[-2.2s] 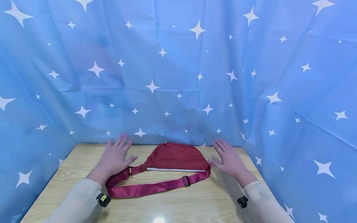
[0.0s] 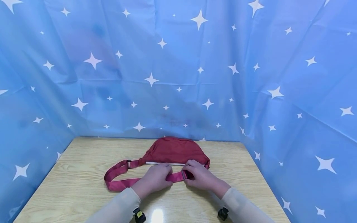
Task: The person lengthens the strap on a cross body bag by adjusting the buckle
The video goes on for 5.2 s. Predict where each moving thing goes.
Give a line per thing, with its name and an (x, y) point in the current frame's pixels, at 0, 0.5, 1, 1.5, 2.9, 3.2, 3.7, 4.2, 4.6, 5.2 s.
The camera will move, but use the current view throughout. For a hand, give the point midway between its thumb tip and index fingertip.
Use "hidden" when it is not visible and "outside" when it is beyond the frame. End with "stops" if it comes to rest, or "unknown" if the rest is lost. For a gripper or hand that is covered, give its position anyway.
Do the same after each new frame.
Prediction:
left hand: (175, 180) (178, 176) (180, 172) (183, 169) (182, 168) (183, 168) (186, 167) (181, 168) (185, 168) (184, 168)
right hand: (187, 176) (191, 172) (192, 169) (192, 169) (190, 167) (190, 169) stops

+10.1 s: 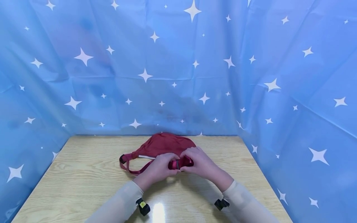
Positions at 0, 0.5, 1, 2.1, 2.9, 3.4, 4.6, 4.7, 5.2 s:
right hand: (185, 165) (186, 162) (189, 158) (197, 163) (203, 163) (197, 163) (191, 162) (189, 162) (195, 163)

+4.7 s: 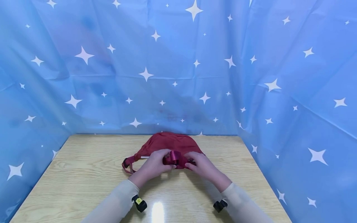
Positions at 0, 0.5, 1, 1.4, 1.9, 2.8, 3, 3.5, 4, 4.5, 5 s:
right hand: (189, 161) (195, 163) (199, 162) (186, 160) (187, 161) (193, 161) (198, 162) (192, 162) (183, 162) (190, 161) (182, 161)

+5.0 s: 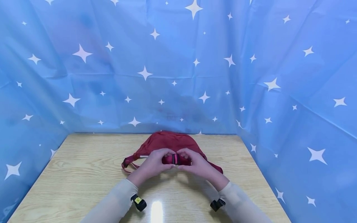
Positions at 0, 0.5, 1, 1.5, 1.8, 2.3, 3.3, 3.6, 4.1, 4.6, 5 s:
left hand: (180, 161) (178, 161) (176, 160) (177, 159) (178, 158) (179, 158) (173, 159) (177, 158) (171, 159) (174, 160) (176, 159)

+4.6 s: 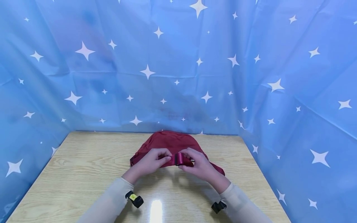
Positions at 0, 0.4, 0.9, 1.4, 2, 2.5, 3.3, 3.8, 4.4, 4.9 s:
right hand: (183, 162) (181, 162) (182, 161) (183, 162) (182, 162) (182, 161) (182, 162) (181, 160) (183, 153) (180, 153)

